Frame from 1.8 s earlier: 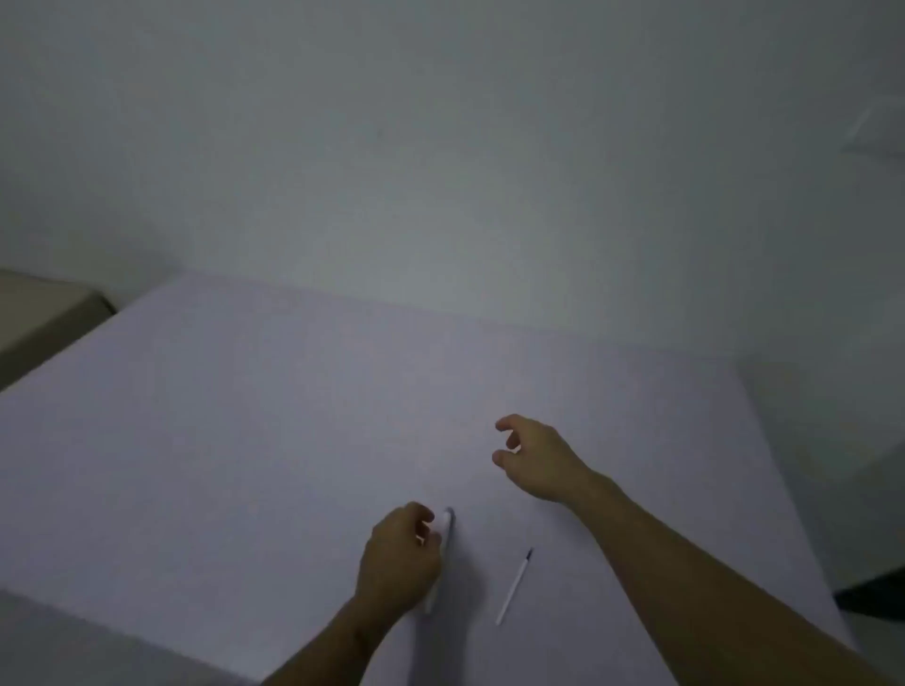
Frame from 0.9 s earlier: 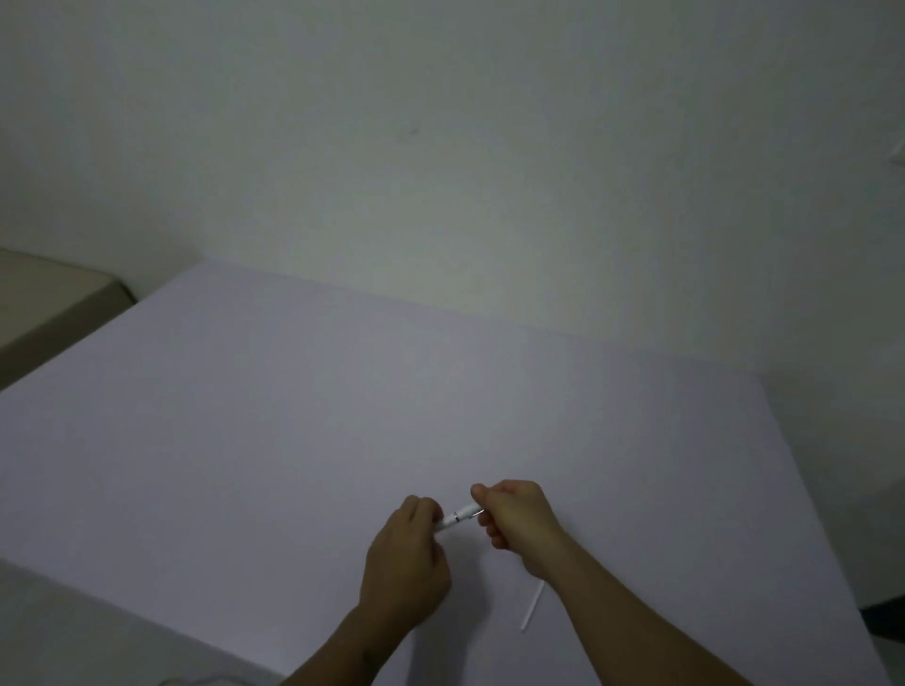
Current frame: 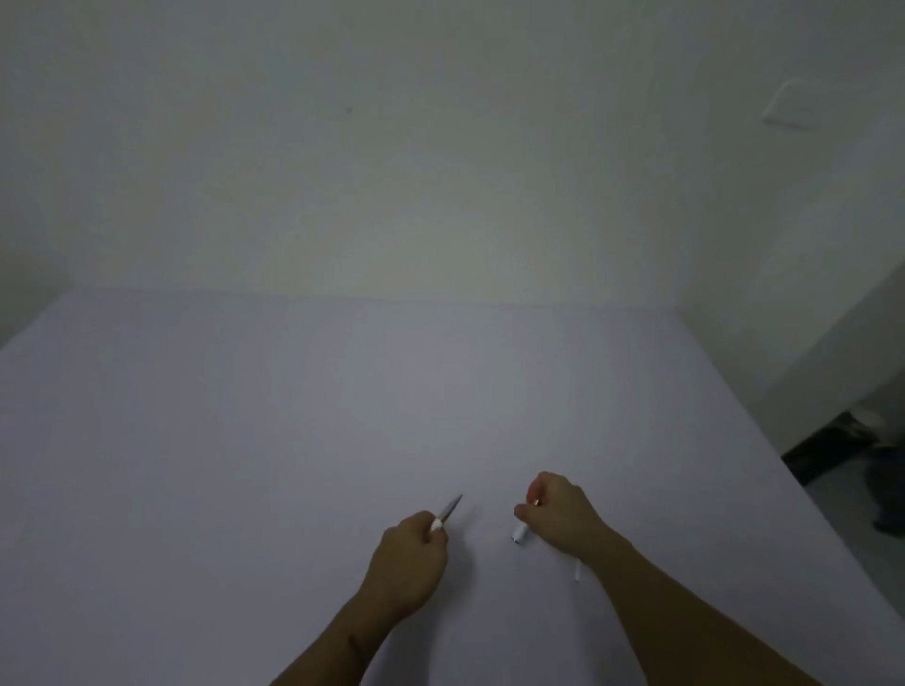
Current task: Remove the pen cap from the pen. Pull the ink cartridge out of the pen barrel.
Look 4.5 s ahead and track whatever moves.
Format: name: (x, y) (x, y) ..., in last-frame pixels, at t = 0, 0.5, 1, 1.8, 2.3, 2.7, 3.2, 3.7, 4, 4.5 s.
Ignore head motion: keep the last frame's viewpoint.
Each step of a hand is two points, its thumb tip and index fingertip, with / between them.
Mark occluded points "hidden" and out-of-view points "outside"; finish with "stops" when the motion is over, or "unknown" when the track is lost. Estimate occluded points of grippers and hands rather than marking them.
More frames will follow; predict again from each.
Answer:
white pen barrel: (436, 526) (433, 519) (442, 512) (432, 528) (444, 518) (452, 516) (444, 521) (429, 518) stops
white pen cap: (522, 530) (498, 533) hidden hidden hidden hidden hidden hidden hidden hidden
silver pen tip section: (450, 508) (442, 495) (454, 488) (455, 503) (466, 494) (473, 495) (467, 501) (455, 497) (453, 488) (453, 495)
left hand: (438, 526)/(440, 548) (430, 530)/(440, 516) (452, 523)/(446, 512) (435, 529)/(434, 529) (446, 518)/(444, 518) (451, 516)/(450, 515) (445, 521)/(445, 521) (429, 518)/(431, 514) stops
right hand: (518, 509)/(530, 506) (490, 508)/(496, 500) (453, 486)/(451, 500) (453, 502)/(446, 507) (468, 495)/(458, 497) (469, 496)/(460, 497) (461, 502)/(455, 504) (456, 500)/(444, 495) (454, 498)/(440, 489) (444, 495)/(438, 502)

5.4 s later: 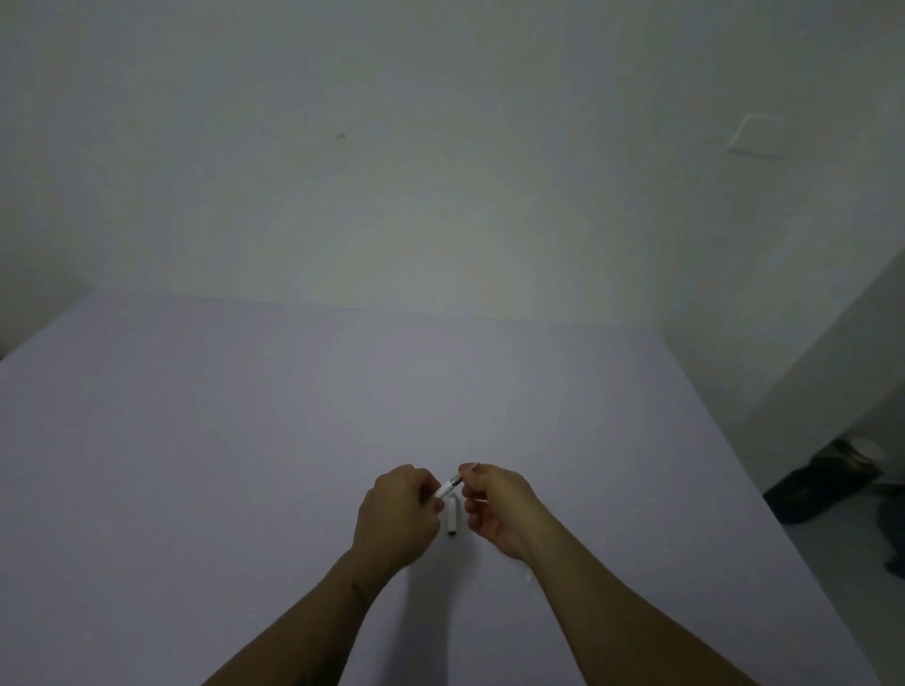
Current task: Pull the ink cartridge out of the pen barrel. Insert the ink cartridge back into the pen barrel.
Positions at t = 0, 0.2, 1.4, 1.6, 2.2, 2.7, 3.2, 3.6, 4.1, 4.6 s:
white pen barrel: (444, 489) (454, 484) (433, 521) (442, 518) (487, 516) (487, 527) (481, 529) (473, 530) (477, 528) (452, 525)
silver pen tip section: (462, 477) (470, 470) hidden hidden (491, 510) stops
white ink cartridge: (529, 573) (529, 573) (529, 573) (529, 573) (529, 573) (529, 573) (534, 508) (526, 485) (510, 475) (465, 497)
clear cartridge with dark ink: hidden hidden (446, 493) (454, 492) (562, 468) (562, 550) (556, 559) (550, 567) stops
left hand: (438, 493)/(438, 494) (449, 485)/(447, 486) (432, 528)/(435, 534) (442, 526)/(444, 532) (486, 521)/(485, 525) (484, 534)/(484, 540) (480, 536)/(479, 540) (472, 536)/(471, 539) (477, 535)/(480, 539) (454, 527)/(457, 531)
right hand: (464, 480)/(454, 477) (467, 472)/(461, 476) (484, 501)/(492, 505) (492, 507)/(479, 503) (553, 469)/(548, 475) (557, 529)/(563, 526) (524, 547)/(529, 537) (515, 495)/(520, 506) (504, 482)/(498, 489) (510, 509)/(503, 496)

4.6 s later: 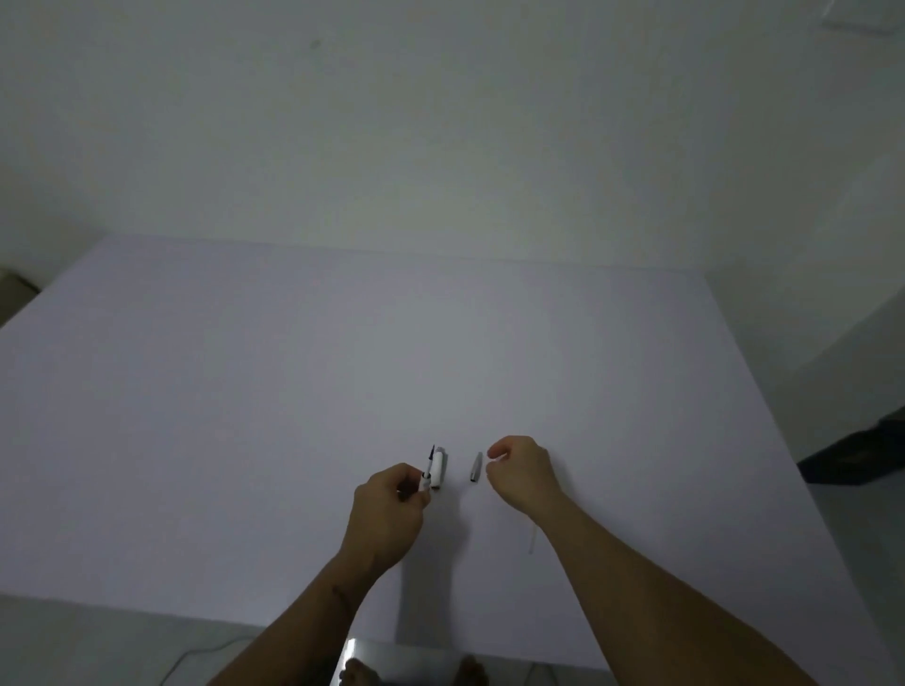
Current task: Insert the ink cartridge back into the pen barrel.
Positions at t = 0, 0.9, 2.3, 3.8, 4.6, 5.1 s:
white pen barrel: (424, 485) (392, 491) (264, 518) (275, 539) (286, 525) (318, 506)
silver pen tip section: (475, 467) (432, 436) (276, 519) (286, 544) (293, 531) (331, 505)
white ink cartridge: (430, 461) (400, 471) hidden hidden hidden hidden
left hand: (426, 487)/(429, 491) (398, 496)/(396, 499) (262, 520)/(263, 521) (276, 539)/(269, 545) (286, 526)/(282, 529) (313, 506)/(312, 507)
right hand: (495, 469)/(490, 455) (434, 433)/(433, 425) (271, 493)/(299, 511) (305, 521)/(295, 554) (308, 513)/(303, 534) (342, 503)/(334, 504)

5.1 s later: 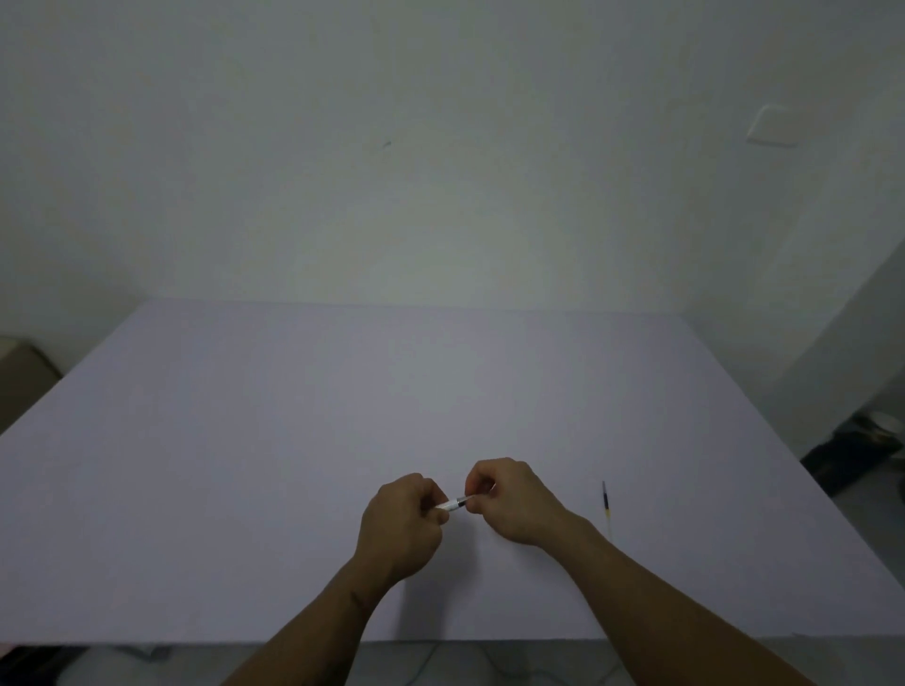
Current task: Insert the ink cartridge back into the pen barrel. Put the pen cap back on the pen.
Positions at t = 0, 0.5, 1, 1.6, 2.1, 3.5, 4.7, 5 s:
white pen barrel: (447, 506) (468, 484) (484, 489) (470, 521) (476, 499) (506, 460) (515, 475) (522, 494)
white pen cap: hidden hidden hidden (521, 487) (513, 451) (517, 438) stops
silver pen tip section: (465, 501) (485, 476) (497, 483) (484, 503) (485, 478) hidden hidden hidden
left hand: (441, 508)/(444, 506) (460, 490)/(464, 486) (474, 490)/(477, 491) (467, 523)/(473, 527) (477, 504)/(484, 507) (499, 465)/(507, 466) (520, 482)/(516, 481) (490, 497)/(468, 464)
right hand: (469, 501)/(466, 500) (483, 480)/(483, 475) (496, 475)/(500, 488) (526, 492)/(513, 483) (521, 452)/(512, 447) (520, 437)/(512, 438) (514, 452)/(510, 450) (513, 458)/(512, 458)

